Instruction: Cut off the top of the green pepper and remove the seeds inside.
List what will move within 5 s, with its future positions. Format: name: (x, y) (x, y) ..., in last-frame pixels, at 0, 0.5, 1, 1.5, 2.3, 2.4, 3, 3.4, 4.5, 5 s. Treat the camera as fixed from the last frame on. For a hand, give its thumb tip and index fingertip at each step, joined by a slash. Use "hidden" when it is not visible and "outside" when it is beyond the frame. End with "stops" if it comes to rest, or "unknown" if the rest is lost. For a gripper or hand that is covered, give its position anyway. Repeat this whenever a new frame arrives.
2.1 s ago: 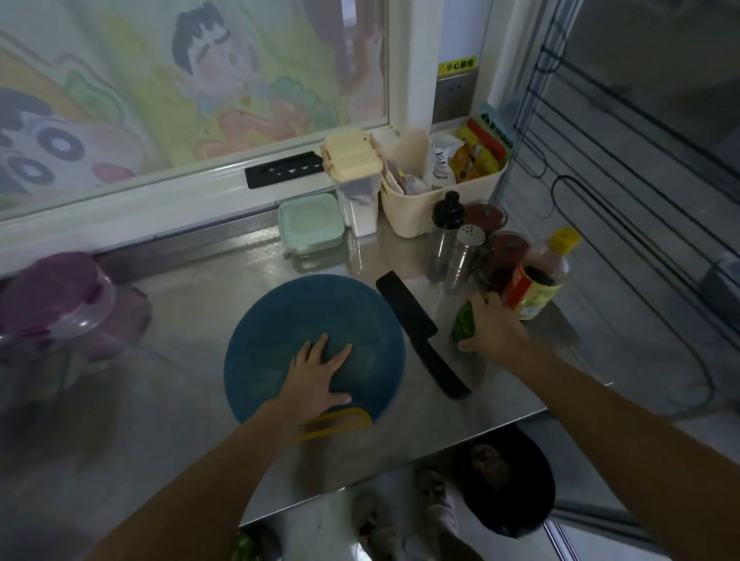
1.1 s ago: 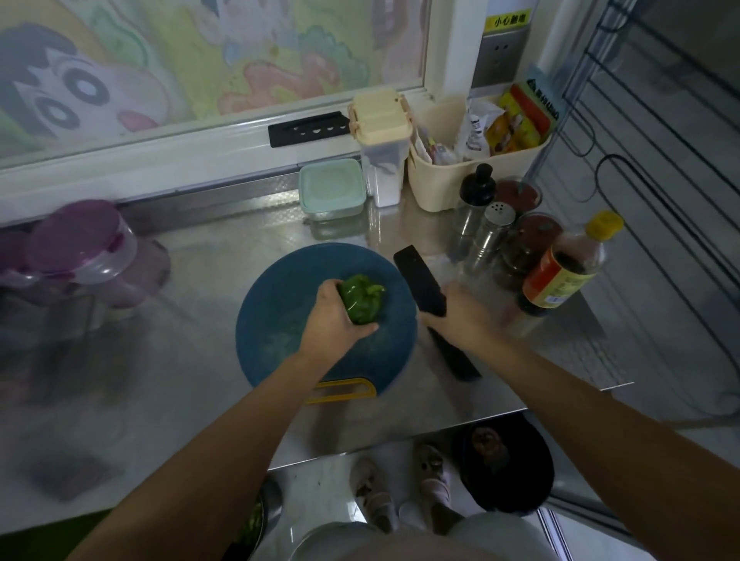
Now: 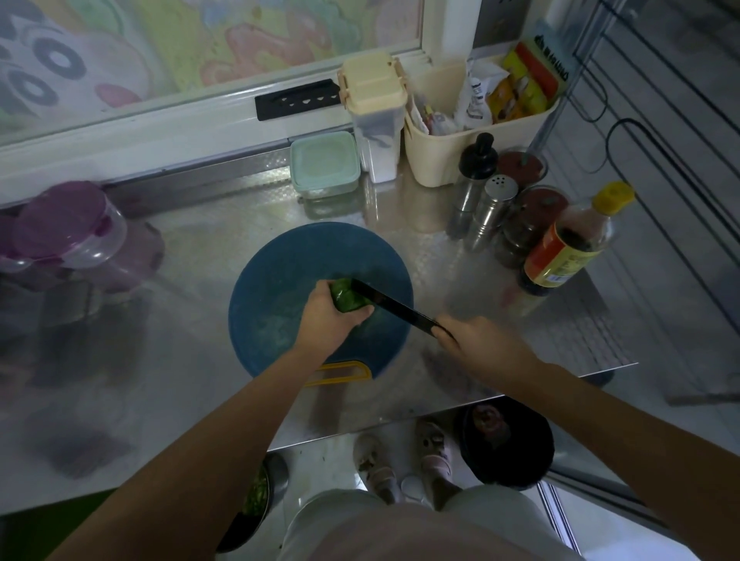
green bell pepper: (348, 295) (353, 297) (356, 291) (346, 302) (338, 307) (339, 308) (349, 305) (357, 300) (348, 303) (350, 301)
black kitchen knife: (414, 318) (417, 316) (413, 315) (437, 304) (421, 334) (420, 335) (423, 325) (426, 307) (423, 331) (418, 339)
left hand: (370, 307)/(343, 288) (366, 291)/(347, 286) (378, 293)/(347, 290) (375, 317)/(335, 291) (362, 325)/(342, 290) (360, 326)/(342, 292) (357, 286)/(347, 285) (370, 280)/(358, 283) (371, 315)/(346, 292) (369, 311)/(345, 294)
right hand: (434, 325)/(439, 333) (435, 321)/(435, 325) (428, 322)/(427, 325) (449, 307)/(455, 318) (439, 341)/(446, 346) (439, 342)/(446, 348) (441, 333)/(449, 344) (442, 315)/(446, 330) (443, 336)/(450, 339) (437, 362)/(431, 347)

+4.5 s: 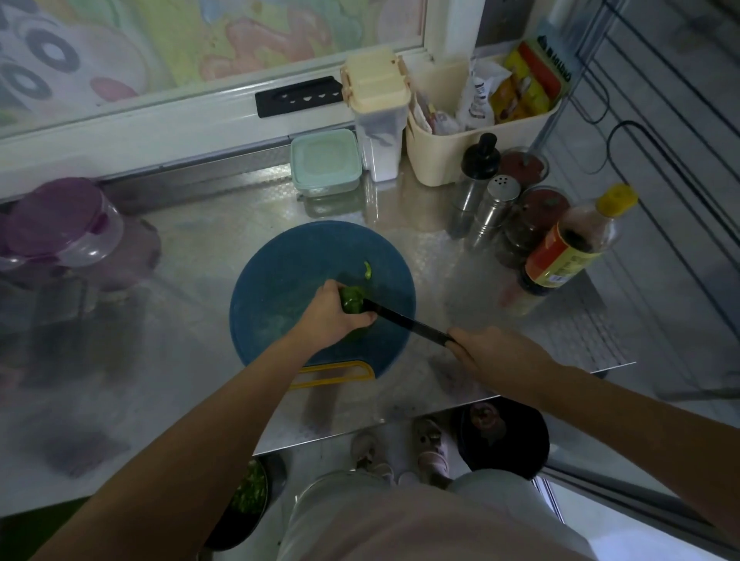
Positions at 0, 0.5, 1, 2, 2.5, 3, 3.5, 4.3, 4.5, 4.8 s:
green bell pepper: (351, 303) (353, 301) (350, 302) (348, 302) (343, 305) (339, 300) (331, 295) (336, 294) stops
black kitchen knife: (428, 332) (422, 340) (421, 337) (427, 327) (413, 324) (401, 321) stops
left hand: (374, 315)/(348, 292) (372, 311)/(347, 294) (373, 304)/(341, 296) (370, 313)/(336, 287) (361, 312)/(333, 288) (349, 297)/(333, 277) (348, 302)/(328, 278) (358, 302)/(334, 281) stops
right hand: (448, 337)/(453, 340) (441, 363)/(435, 347) (434, 357)/(432, 345) (442, 340)/(447, 350) (430, 338)/(433, 345) (420, 330)/(419, 341) (423, 334)/(419, 321) (420, 321)/(420, 324) (420, 320)/(418, 327) (429, 340)/(416, 325)

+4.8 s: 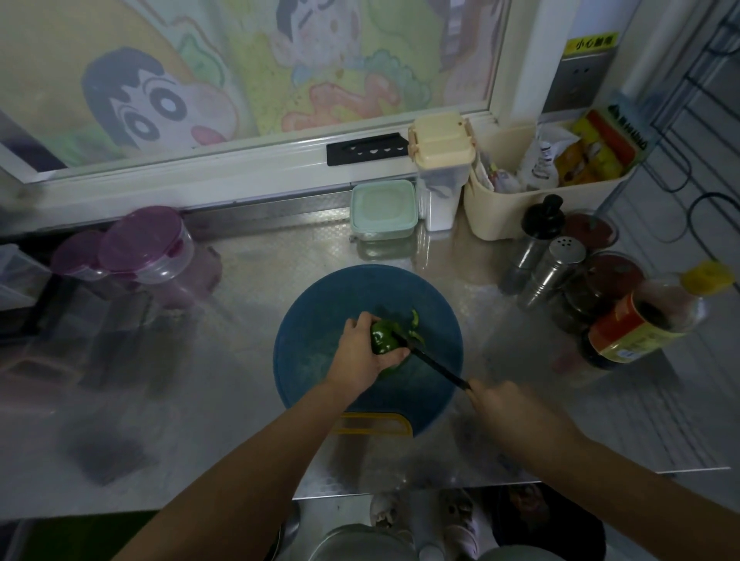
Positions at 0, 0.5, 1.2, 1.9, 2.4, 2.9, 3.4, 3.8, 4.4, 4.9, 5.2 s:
left hand: (407, 351)/(385, 324) (399, 348)/(380, 327) (392, 367)/(384, 332) (398, 379)/(388, 332) (399, 369)/(384, 332) (399, 370)/(386, 333) (400, 368)/(382, 329) (401, 363)/(379, 331) (408, 362)/(379, 331) (410, 354)/(377, 328) (407, 360)/(377, 330)
right hand: (479, 405)/(465, 385) (475, 395)/(454, 364) (470, 384)/(468, 369) (499, 419)/(498, 408) (489, 396)/(462, 371) (476, 407)/(459, 380) (468, 425)/(464, 385) (474, 419)/(464, 385) (480, 418)/(473, 396) (480, 411)/(472, 384) (480, 383)/(482, 385)

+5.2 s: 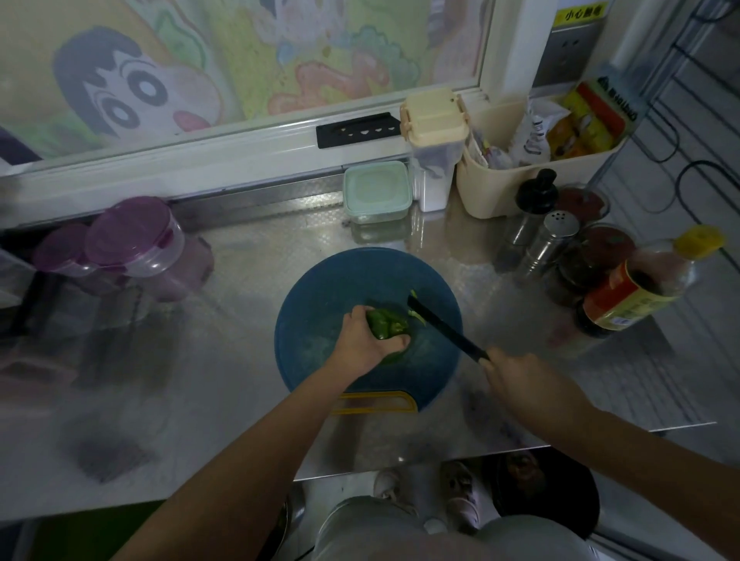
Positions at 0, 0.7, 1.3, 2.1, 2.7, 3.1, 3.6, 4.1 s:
green bell pepper: (387, 327) (392, 338) (388, 336) (390, 336) (367, 335) (371, 314) (392, 319) (390, 321)
black kitchen knife: (465, 346) (488, 292) (488, 299) stops
green pepper stem scraps: (415, 308) (415, 308) (412, 312) (409, 318) (422, 327) (431, 333) (439, 340) (446, 350)
left hand: (409, 338)/(377, 311) (411, 369)/(387, 314) (409, 363)/(383, 314) (408, 358)/(382, 314) (389, 349)/(360, 318) (394, 319)/(364, 303) (419, 339)/(379, 306) (400, 361)/(370, 327)
right hand: (482, 355)/(483, 358) (494, 308)/(491, 280) (403, 348)/(397, 324) (403, 327)/(401, 322) (412, 323)/(396, 301) (438, 334)/(429, 334) (446, 346)/(433, 333) (443, 346)/(441, 343)

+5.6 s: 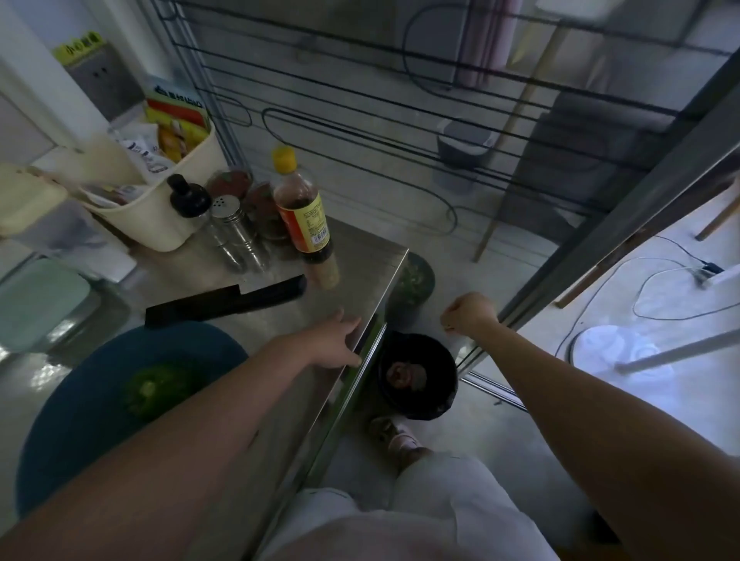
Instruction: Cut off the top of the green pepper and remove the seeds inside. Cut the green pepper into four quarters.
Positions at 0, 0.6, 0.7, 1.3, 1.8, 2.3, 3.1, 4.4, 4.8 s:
green bell pepper: (162, 391) (162, 391) (162, 391) (162, 391) (157, 390) (112, 388) (46, 373) (46, 373) (56, 366)
black kitchen knife: (229, 302) (229, 302) (229, 302) (229, 302) (227, 300) (230, 300) (204, 308) (215, 303) (213, 324)
round blue cutting board with yellow handle: (129, 419) (129, 419) (129, 419) (129, 419) (129, 419) (129, 419) (142, 430) (199, 428) (201, 429)
left hand: (362, 359)/(358, 310) (358, 354)/(355, 307) (357, 353)/(348, 302) (213, 331)/(205, 299) (170, 393)/(134, 382) (179, 391)/(113, 401) (241, 394)/(152, 399) (163, 400)/(124, 413) (177, 344)/(159, 350)
right hand: (445, 319)/(444, 326) (441, 302)/(438, 297) (452, 295)/(439, 282) (245, 279)/(252, 258) (238, 311)/(224, 291) (247, 310)/(232, 285) (208, 306)/(209, 305) (217, 304)/(224, 303) (217, 332)/(220, 325)

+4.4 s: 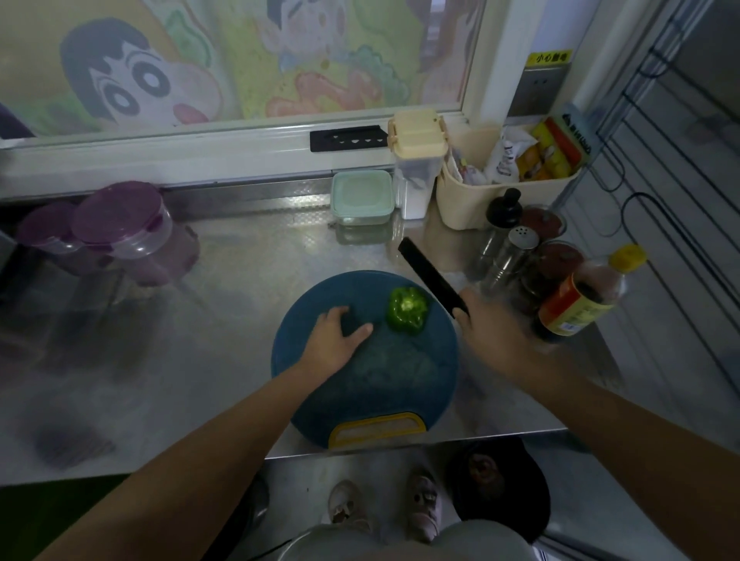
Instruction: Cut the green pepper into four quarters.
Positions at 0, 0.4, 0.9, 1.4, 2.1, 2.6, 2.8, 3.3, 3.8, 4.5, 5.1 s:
green bell pepper: (407, 309) (404, 301) (402, 312) (396, 322) (395, 319) (388, 312) (391, 316) (380, 308) (374, 300) (328, 328) (348, 331)
black kitchen knife: (451, 300) (438, 312) (426, 327) (407, 333) (404, 333) (393, 323) (401, 330) (395, 327) (398, 338) (391, 343) (382, 341)
left hand: (369, 325)/(344, 305) (409, 303)/(392, 291) (404, 314)/(392, 307) (387, 319)/(372, 318) (379, 329)/(375, 316) (377, 325)/(370, 316) (383, 328)/(370, 312) (393, 322)/(383, 330) (390, 323)/(383, 330) (342, 355)/(345, 359) (363, 345)/(374, 372)
right hand: (457, 307)/(459, 308) (441, 326)/(444, 320) (433, 344)/(436, 338) (414, 352)/(422, 347) (419, 359)/(419, 349) (411, 351)/(408, 338) (419, 363)/(415, 350) (406, 348)/(406, 340) (413, 370)/(412, 351) (394, 354)/(407, 358) (386, 353)/(397, 356)

